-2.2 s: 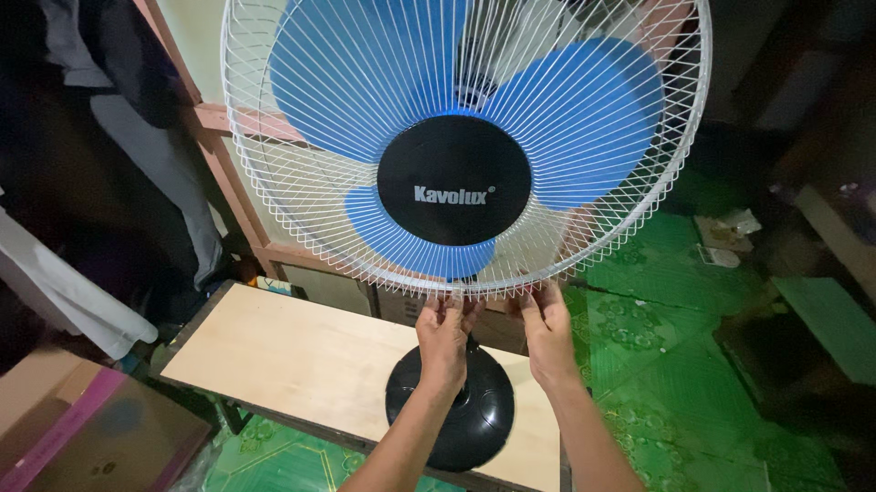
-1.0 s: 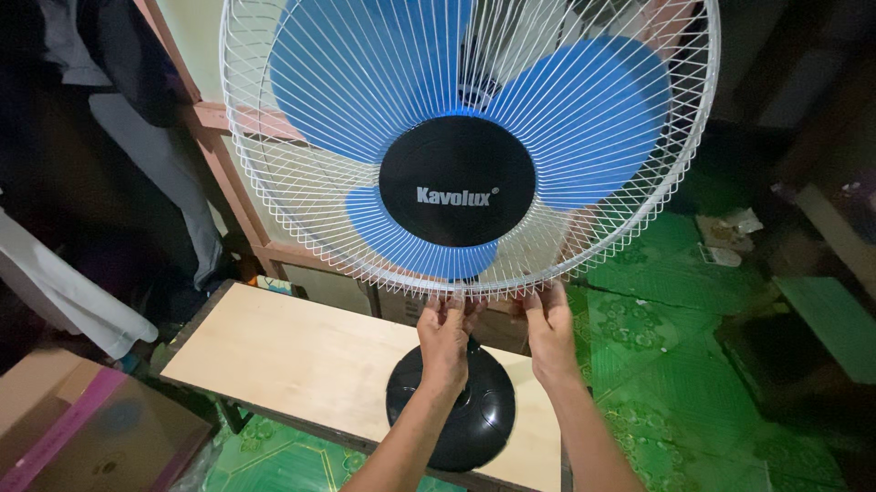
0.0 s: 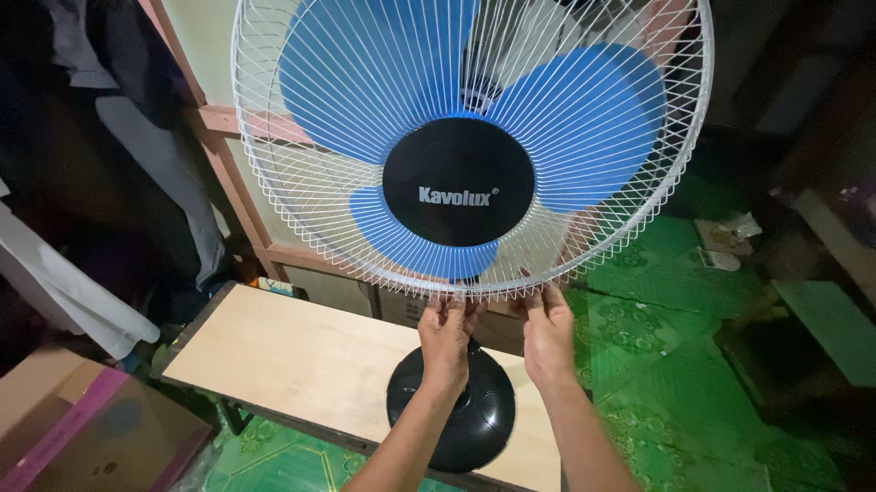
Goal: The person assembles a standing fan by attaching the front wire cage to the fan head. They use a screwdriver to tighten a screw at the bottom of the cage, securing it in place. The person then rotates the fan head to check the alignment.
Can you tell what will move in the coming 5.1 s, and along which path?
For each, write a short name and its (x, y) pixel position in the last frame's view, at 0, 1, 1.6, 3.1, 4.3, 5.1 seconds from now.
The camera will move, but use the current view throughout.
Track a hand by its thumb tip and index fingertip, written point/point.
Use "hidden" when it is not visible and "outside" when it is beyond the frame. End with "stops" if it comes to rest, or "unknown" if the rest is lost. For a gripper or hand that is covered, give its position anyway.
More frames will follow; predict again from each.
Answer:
left hand: (459, 294)/(463, 284) (458, 292)/(462, 281) (457, 295)/(459, 281) (459, 284)/(449, 254) stops
right hand: (530, 289)/(529, 269) (528, 291)/(521, 278) (534, 284)/(530, 279) (534, 288)/(535, 288) (529, 291)/(530, 279) (534, 287)/(527, 289)

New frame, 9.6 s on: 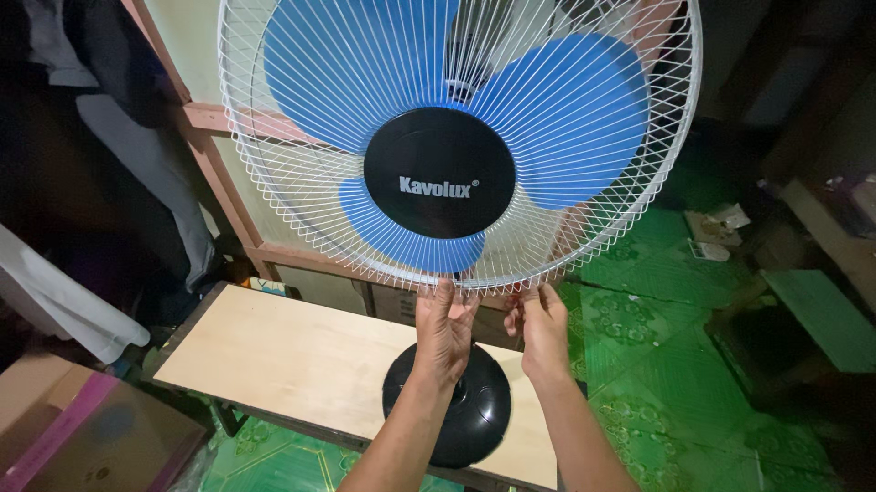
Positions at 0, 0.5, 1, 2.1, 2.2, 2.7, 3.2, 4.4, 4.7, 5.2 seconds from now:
right hand: (530, 282)/(518, 289) (523, 284)/(514, 283) (517, 289)/(514, 278) (528, 284)/(518, 290) (528, 284)/(517, 292) (523, 284)/(514, 291) (519, 288)/(512, 283) (514, 297)/(516, 277) (521, 292)/(515, 281) (525, 284)/(517, 293)

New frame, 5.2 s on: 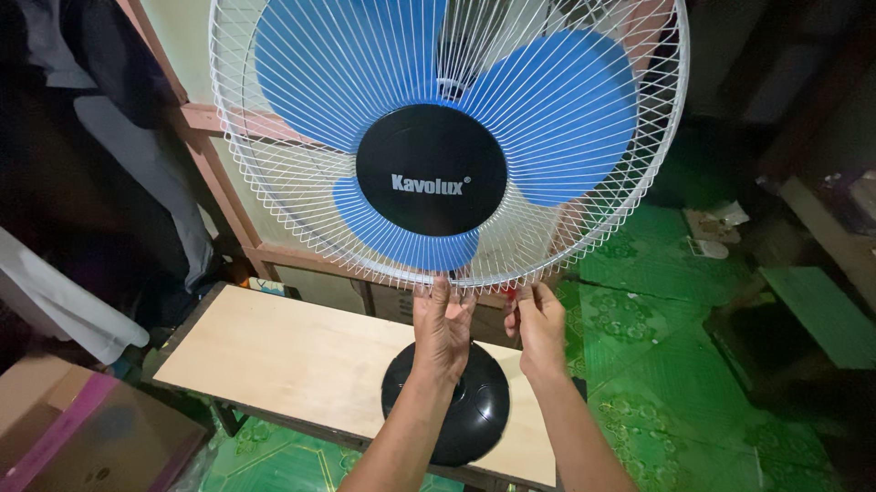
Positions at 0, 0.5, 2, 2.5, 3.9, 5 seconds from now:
right hand: (522, 283)/(514, 292) (515, 286)/(507, 285) (519, 285)/(513, 278) (520, 287)/(516, 289) (508, 299)/(514, 282) (518, 288)/(516, 290)

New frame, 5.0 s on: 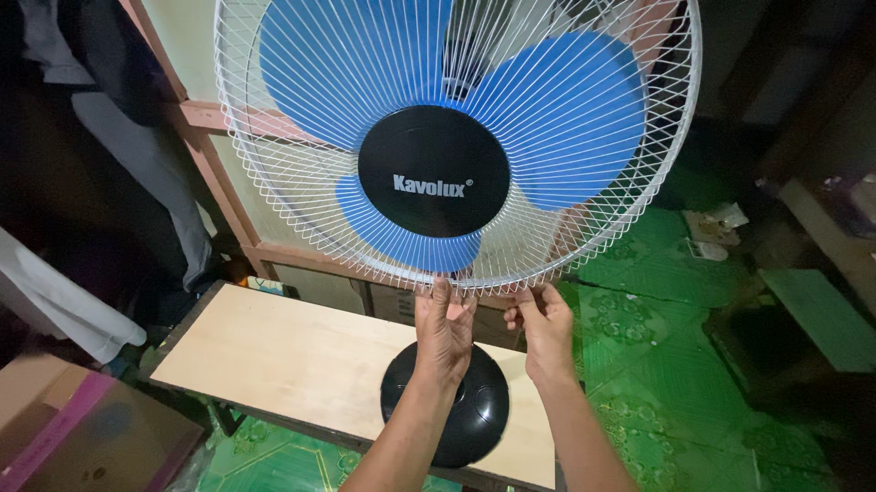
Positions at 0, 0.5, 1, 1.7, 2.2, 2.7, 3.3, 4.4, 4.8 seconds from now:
right hand: (520, 289)/(518, 291) (515, 295)/(515, 285) (512, 303)/(518, 283) (519, 289)/(515, 291) (513, 294)/(515, 284) (510, 301)/(516, 287) (524, 287)/(523, 284) (516, 293)/(512, 290) (511, 304)/(516, 288)

